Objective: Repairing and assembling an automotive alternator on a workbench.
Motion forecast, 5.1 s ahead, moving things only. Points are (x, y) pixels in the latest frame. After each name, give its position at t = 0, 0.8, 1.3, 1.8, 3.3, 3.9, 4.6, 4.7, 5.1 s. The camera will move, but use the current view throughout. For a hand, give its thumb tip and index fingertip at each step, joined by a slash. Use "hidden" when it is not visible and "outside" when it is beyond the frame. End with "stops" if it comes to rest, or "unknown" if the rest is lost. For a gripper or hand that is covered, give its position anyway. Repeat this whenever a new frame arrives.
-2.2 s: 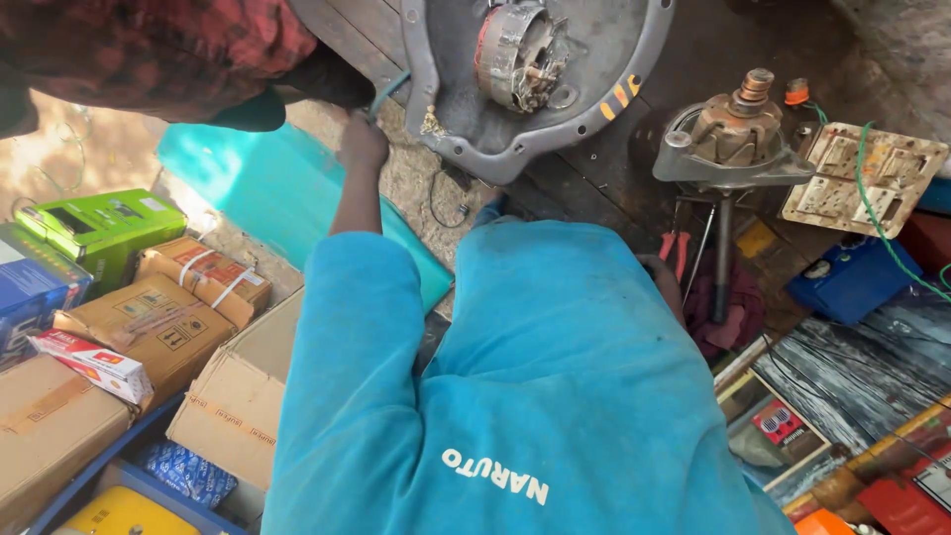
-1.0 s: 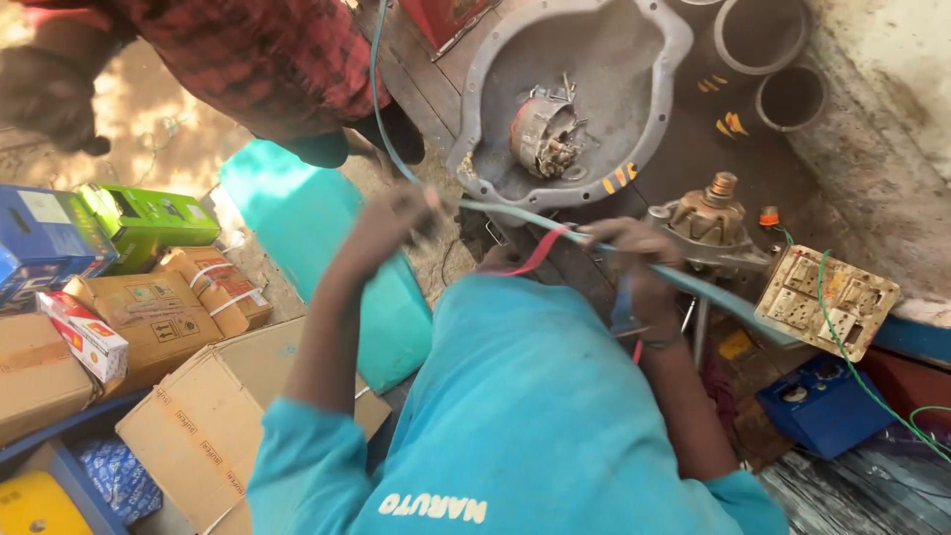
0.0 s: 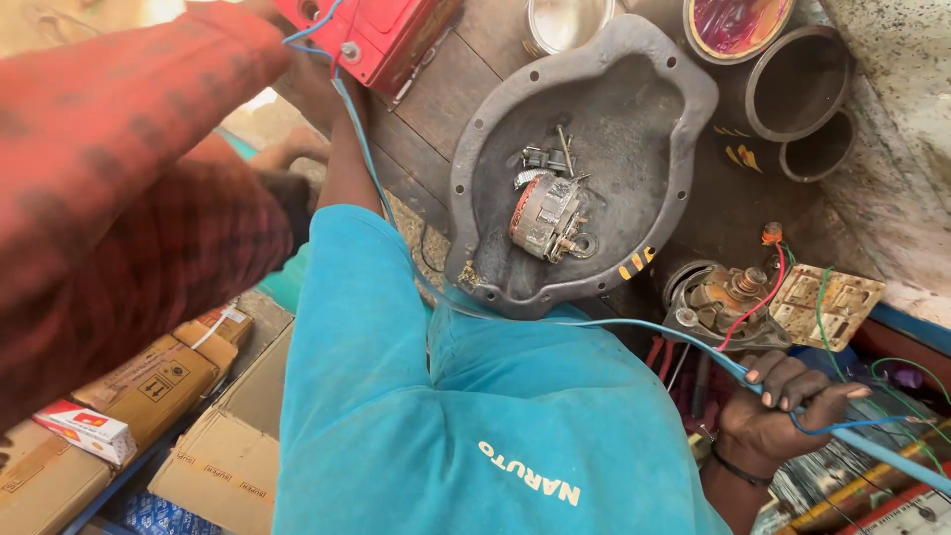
grey-blue cable with red and blue leads: (513, 320) (503, 353) (446, 373) (370, 187) (365, 209) (364, 199) (355, 225) (355, 230) (387, 350)
left hand: (318, 40)/(312, 39) (224, 16)/(233, 18) (309, 123)/(291, 119) (299, 99)/(305, 89) (330, 92)/(323, 64) (330, 76)/(325, 50) (330, 83)/(329, 65) (327, 80)/(328, 55) (369, 305)/(424, 284)
right hand: (862, 399)/(784, 412) (794, 404)/(752, 423) (537, 305)/(580, 311) (370, 123)/(376, 96) (352, 97)/(395, 101) (351, 89)/(391, 93) (344, 95)/(389, 102) (357, 98)/(397, 112) (452, 336)/(434, 352)

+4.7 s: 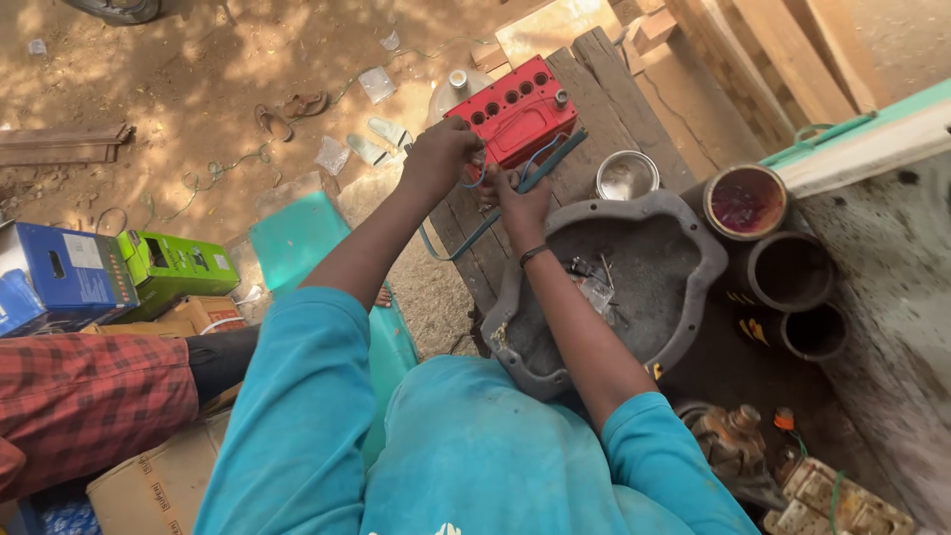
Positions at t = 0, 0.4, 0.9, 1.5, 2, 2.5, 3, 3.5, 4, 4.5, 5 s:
grey-blue cable with red and blue leads: (453, 257) (477, 306) (442, 330) (434, 348) (452, 356) (464, 373) (525, 432) (516, 464) (537, 484) (611, 516) (652, 487)
left hand: (475, 155)/(481, 142) (486, 256)/(522, 259) (481, 368)/(497, 374) (465, 376)/(476, 380) (465, 392)/(499, 375) (506, 439)/(492, 430) (540, 504)/(554, 501) (515, 519)/outside (527, 509)/(500, 528) (550, 462)/(589, 429) (697, 413)/(696, 399)
right hand: (492, 168)/(514, 183) (527, 306)/(502, 332) (475, 452)/(480, 378) (542, 393)/(534, 395) (565, 377)/(554, 382) (520, 449)/(516, 449) (558, 504)/(556, 502) outside outside outside (797, 534)/outside

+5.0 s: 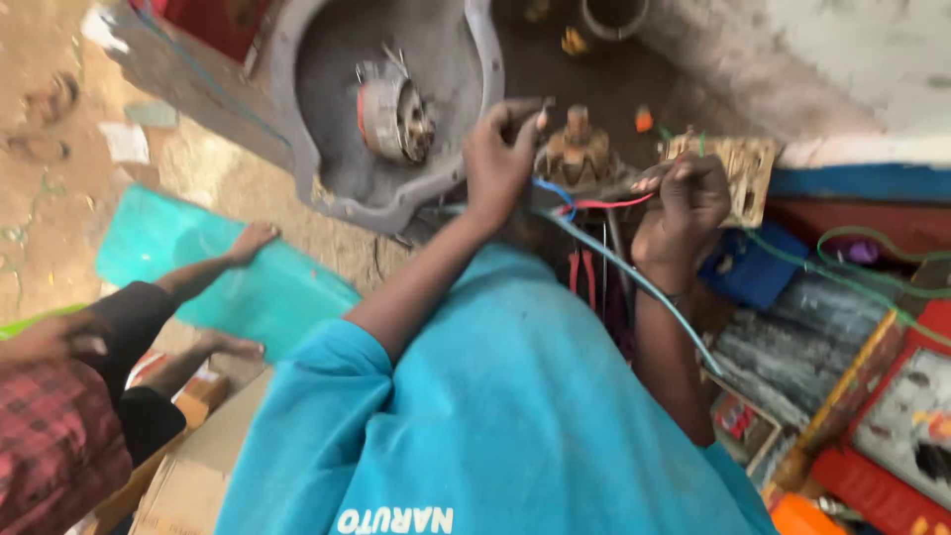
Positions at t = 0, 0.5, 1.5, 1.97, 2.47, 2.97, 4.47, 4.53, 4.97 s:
left hand: (545, 117)/(542, 105) (566, 136)/(561, 132) (565, 135)/(559, 135) (566, 136)/(560, 135) (568, 136)/(560, 135) (567, 136)/(560, 134) (574, 125)/(565, 124) stops
right hand: (673, 164)/(679, 174) (614, 124)/(624, 145) (611, 125)/(615, 148) (605, 132)/(610, 151) (607, 127)/(613, 149) (607, 127)/(615, 149) (605, 138)/(615, 158) stops

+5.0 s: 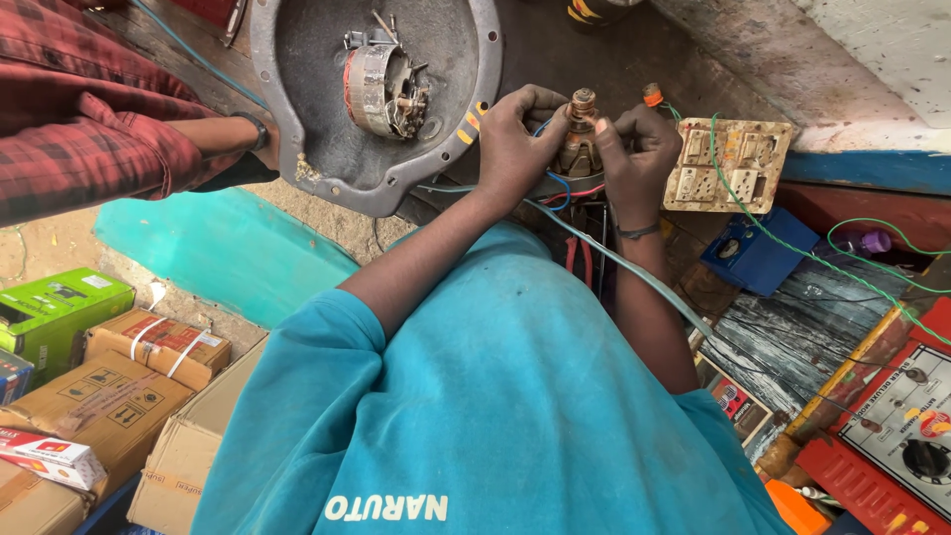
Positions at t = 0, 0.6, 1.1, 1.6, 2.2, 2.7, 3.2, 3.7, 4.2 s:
right hand: (602, 120)/(613, 144) (606, 117)/(615, 141) (607, 121)/(615, 145) (602, 119)/(610, 142) (610, 114)/(616, 141) (619, 110)/(620, 131) (607, 107)/(613, 127) stops

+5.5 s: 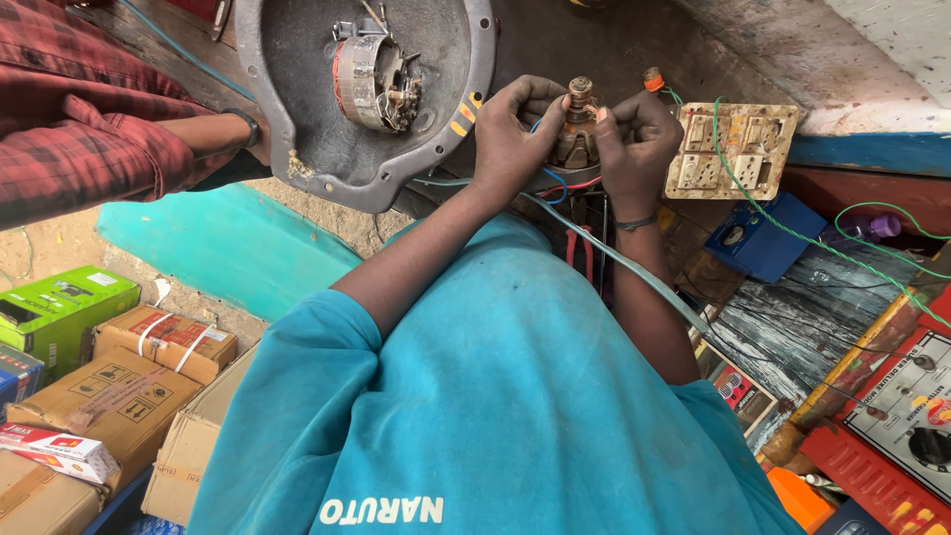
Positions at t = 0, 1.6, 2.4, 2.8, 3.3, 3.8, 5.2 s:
right hand: (602, 111)/(612, 128) (615, 100)/(621, 123) (606, 108)/(613, 131) (605, 111)/(613, 131) (622, 124)/(630, 150) (616, 141)/(622, 159) (617, 122)/(621, 141)

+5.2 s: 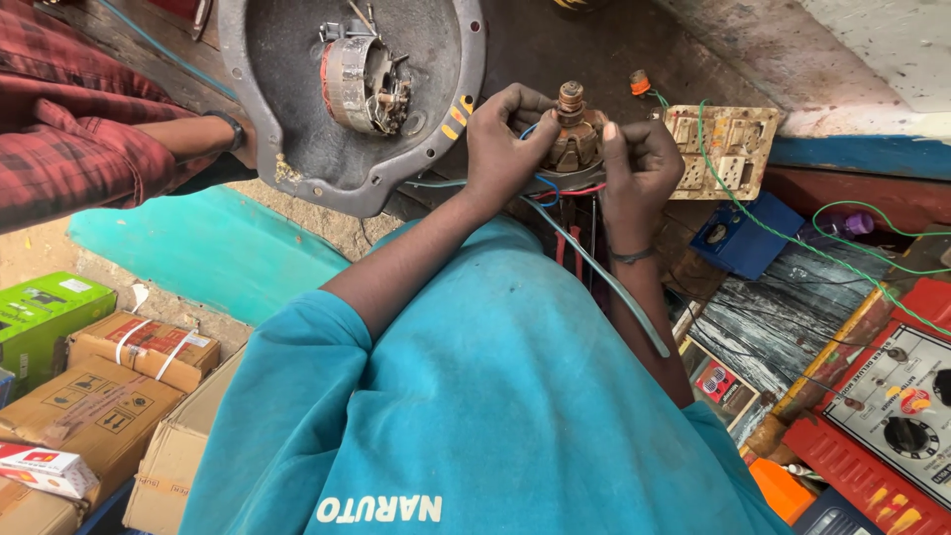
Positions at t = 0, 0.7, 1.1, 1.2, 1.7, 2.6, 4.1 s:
left hand: (556, 111)/(550, 108) (552, 111)/(547, 110) (552, 111)/(548, 110) (553, 109)/(548, 108) (555, 109)/(550, 108) (556, 89)/(550, 81) (557, 84)/(553, 76)
right hand: (610, 127)/(614, 146) (603, 98)/(606, 119) (610, 116)/(616, 142) (614, 133)/(619, 156) (598, 150)/(607, 164) (611, 144)/(614, 162) (603, 152)/(609, 169)

